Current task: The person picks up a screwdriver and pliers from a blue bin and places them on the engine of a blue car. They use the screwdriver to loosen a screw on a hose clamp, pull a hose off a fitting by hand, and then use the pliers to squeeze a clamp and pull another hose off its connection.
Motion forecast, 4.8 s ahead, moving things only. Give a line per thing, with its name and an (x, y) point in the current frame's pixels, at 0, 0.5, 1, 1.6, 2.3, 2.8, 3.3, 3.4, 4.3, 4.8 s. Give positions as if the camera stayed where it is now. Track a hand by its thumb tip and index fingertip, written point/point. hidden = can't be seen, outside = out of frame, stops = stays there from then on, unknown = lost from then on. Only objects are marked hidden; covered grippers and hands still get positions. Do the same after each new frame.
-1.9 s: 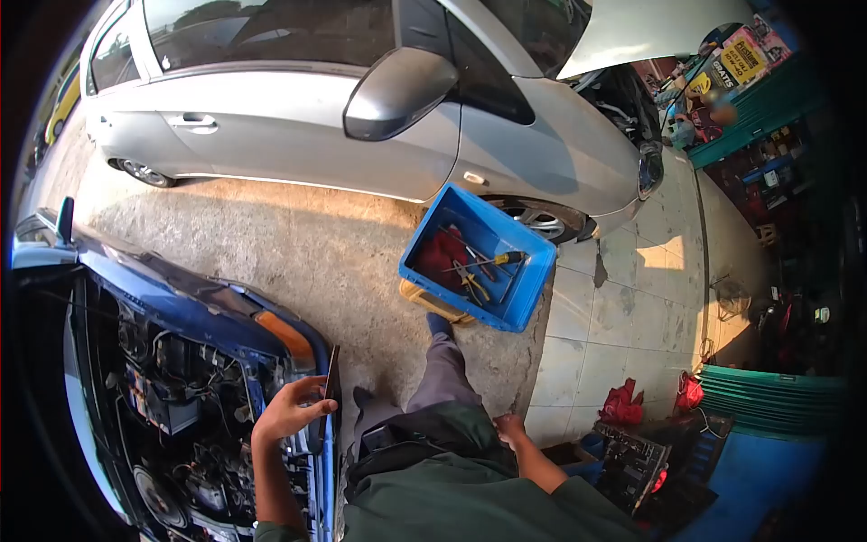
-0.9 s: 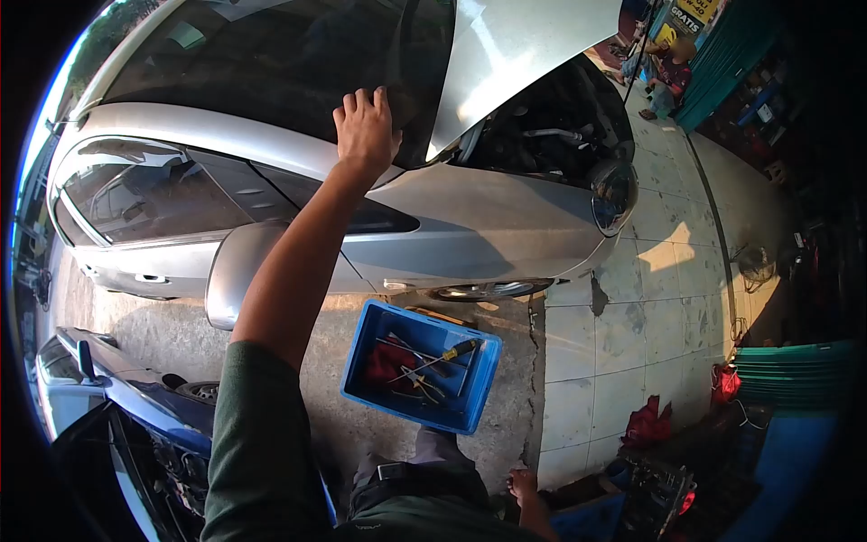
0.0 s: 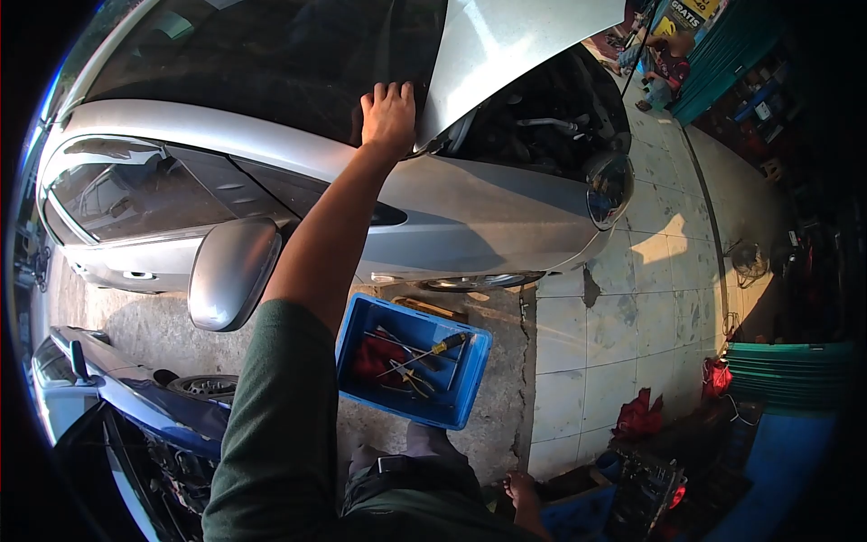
left hand: (403, 116)/(408, 85) (406, 130)/(414, 92) (387, 156)/(389, 128) (351, 508)/(343, 508) (355, 537)/(355, 535) (341, 522)/(340, 518) (351, 526)/(344, 521) (352, 527)/(347, 522) (359, 534)/(356, 532) (373, 531)/(370, 529)
right hand: (506, 473)/(506, 474) (512, 472)/(513, 475) (513, 450)/(513, 454) (475, 412)/(477, 414) (437, 390)/(433, 389) (435, 372)/(441, 360) (428, 374)/(432, 351) (428, 384)/(434, 362) (436, 359)/(428, 350) (434, 379)/(422, 361)

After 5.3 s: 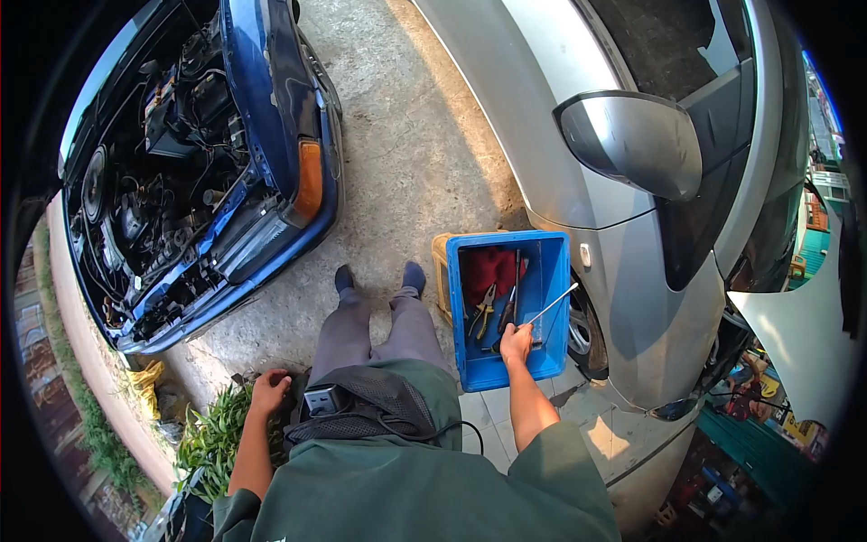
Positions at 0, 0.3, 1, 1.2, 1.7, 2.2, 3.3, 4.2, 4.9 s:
long screwdriver with black and yellow handle: (532, 320) (515, 325) (501, 311) (502, 313) (514, 319) (418, 272) (131, 237) (105, 174) (84, 175)
pliers with teal and yellow handles: (484, 310) (484, 310) (486, 308) (480, 309) (497, 327) (398, 311) (135, 253) (105, 182) (89, 177)
left hand: (288, 380)/(285, 374) (287, 356)/(285, 349) (268, 371)/(268, 364) (272, 366)/(270, 359) (278, 361)/(276, 354) (255, 322)/(257, 315) (144, 278)/(146, 273) (100, 218)/(100, 206) (86, 191)/(85, 194)
right hand: (513, 326)/(521, 324) (502, 330)/(510, 331) (479, 314)/(495, 310) (476, 316)/(488, 314) (487, 331)/(498, 331) (375, 311)/(410, 313) (133, 267)/(141, 247) (102, 195)/(109, 185) (87, 184)/(90, 171)

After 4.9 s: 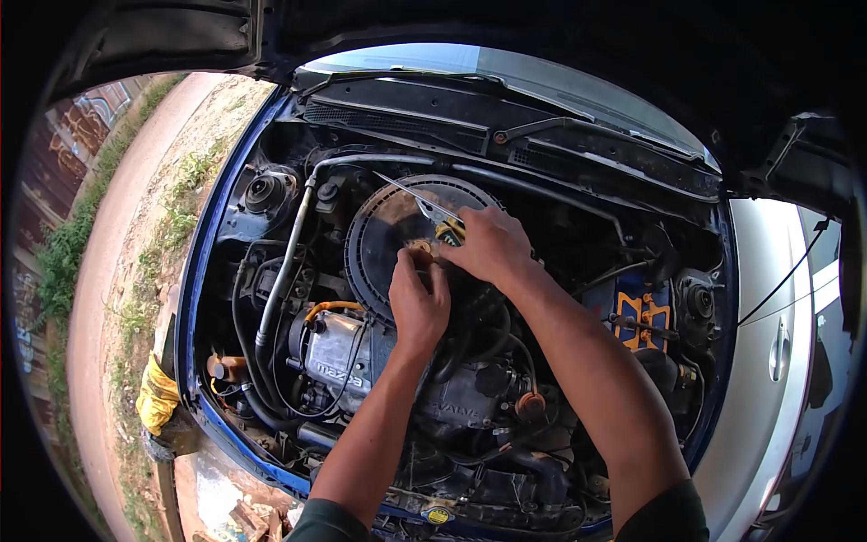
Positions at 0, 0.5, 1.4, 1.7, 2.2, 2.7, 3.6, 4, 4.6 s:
long screwdriver with black and yellow handle: (444, 211) (463, 200) (452, 232) stops
pliers with teal and yellow handles: (444, 228) (425, 230) stops
left hand: (436, 262)/(425, 258) (457, 270)/(428, 239) (461, 274)/(437, 251) (453, 285)/(442, 281) (518, 345)/(506, 328) (520, 335)/(493, 312) (516, 330)/(490, 302) (516, 329)/(490, 298) (520, 332)/(491, 307)
right hand: (445, 247)/(467, 230) (452, 217)/(465, 206) (553, 283)/(554, 280) (519, 303)/(520, 304) (521, 290)/(512, 296) (518, 293)/(511, 295) (518, 295)/(508, 294) (516, 297)/(507, 297) (500, 271)/(491, 272)

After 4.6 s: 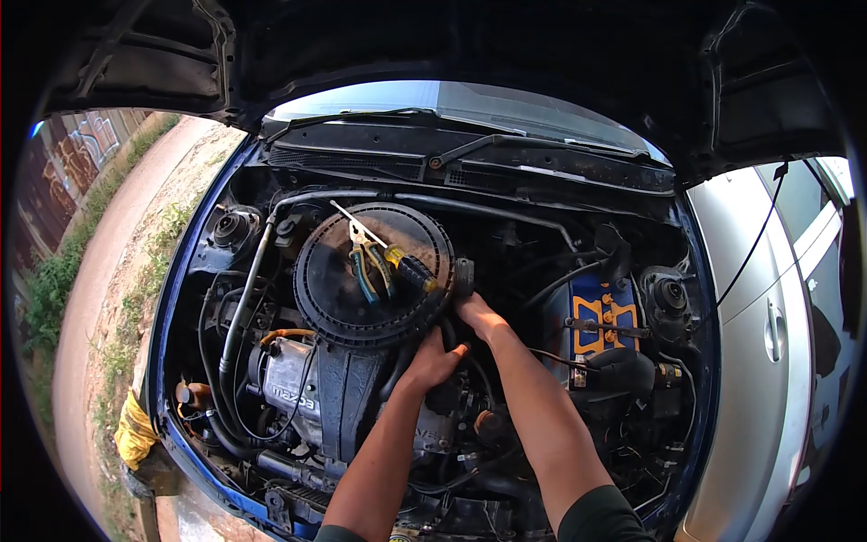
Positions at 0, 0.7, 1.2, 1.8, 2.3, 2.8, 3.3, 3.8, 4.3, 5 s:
left hand: (469, 346)/(440, 327) (470, 353)/(439, 320) (472, 352)/(441, 322) (469, 332)/(438, 325) (454, 317)/(442, 318) (460, 335)/(425, 321) (461, 353)/(439, 327) (449, 352)/(450, 330) (461, 343)/(454, 332) (470, 350)/(450, 332)
right hand: (447, 292)/(441, 295) (453, 295)/(450, 301) (454, 297)/(450, 303) (467, 311)/(464, 317) (462, 312)/(465, 311) (469, 331)/(471, 328) (468, 333)/(475, 327) (469, 332)/(472, 326) (469, 330)/(471, 324) (465, 297)/(460, 310)

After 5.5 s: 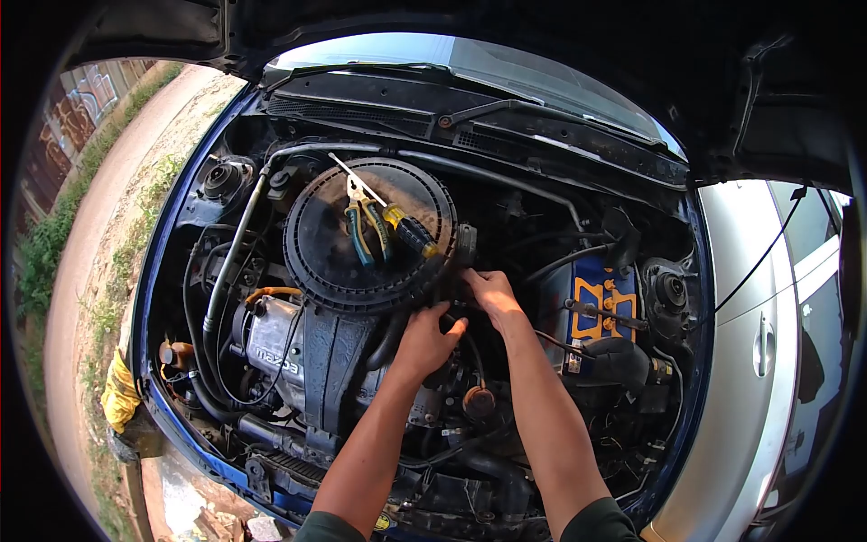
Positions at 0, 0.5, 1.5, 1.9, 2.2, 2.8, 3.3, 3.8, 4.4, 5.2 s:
long screwdriver with black and yellow handle: (387, 209) (387, 209) (390, 209) (439, 190) (579, 212) (547, 322) (497, 319) (486, 327) (491, 328) (495, 343)
left hand: (465, 323)/(445, 304) (464, 322)/(443, 303) (451, 302)/(449, 311) (457, 303)/(450, 304) (455, 307)/(448, 308) (468, 331)/(447, 301) (466, 330)/(445, 301) (464, 331)/(443, 303) (456, 315)/(447, 303) (458, 305)/(449, 302)
right hand: (462, 269)/(458, 286) (462, 282)/(458, 287) (415, 229)/(421, 211) (473, 219)/(473, 204) (640, 247)/(630, 235) (497, 278)/(507, 280) (452, 281)/(465, 289) (454, 279)/(461, 287) (457, 280)/(467, 288) (463, 305)/(471, 300)

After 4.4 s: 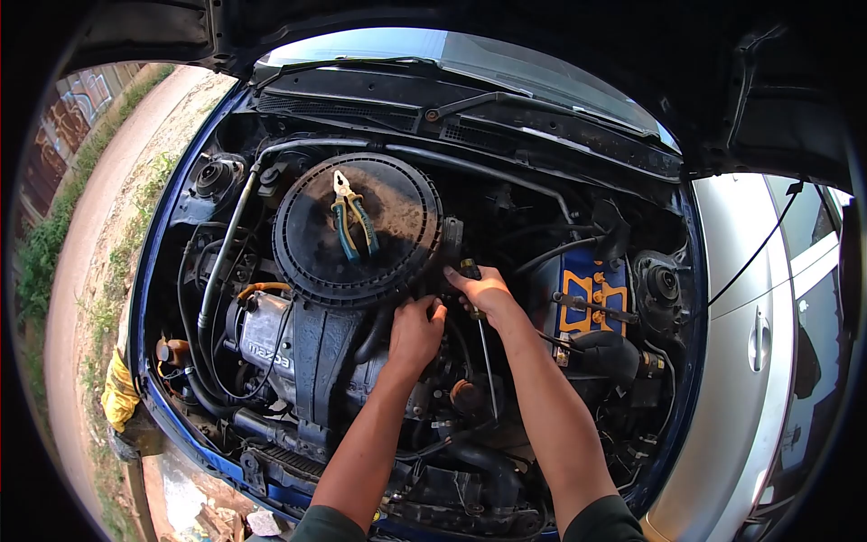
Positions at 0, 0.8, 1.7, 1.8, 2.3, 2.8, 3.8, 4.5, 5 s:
long screwdriver with black and yellow handle: (480, 321) (484, 336) (517, 253) (516, 255) (503, 256) (487, 250) (472, 256) (471, 262) (487, 265)
right hand: (443, 273)/(454, 281) (450, 298)/(458, 293) (532, 190)/(541, 189) (531, 189)/(542, 192) (505, 204)/(517, 201) (501, 207)/(491, 199) (495, 232)/(457, 205) (498, 242)/(460, 224) (523, 256)/(494, 219)

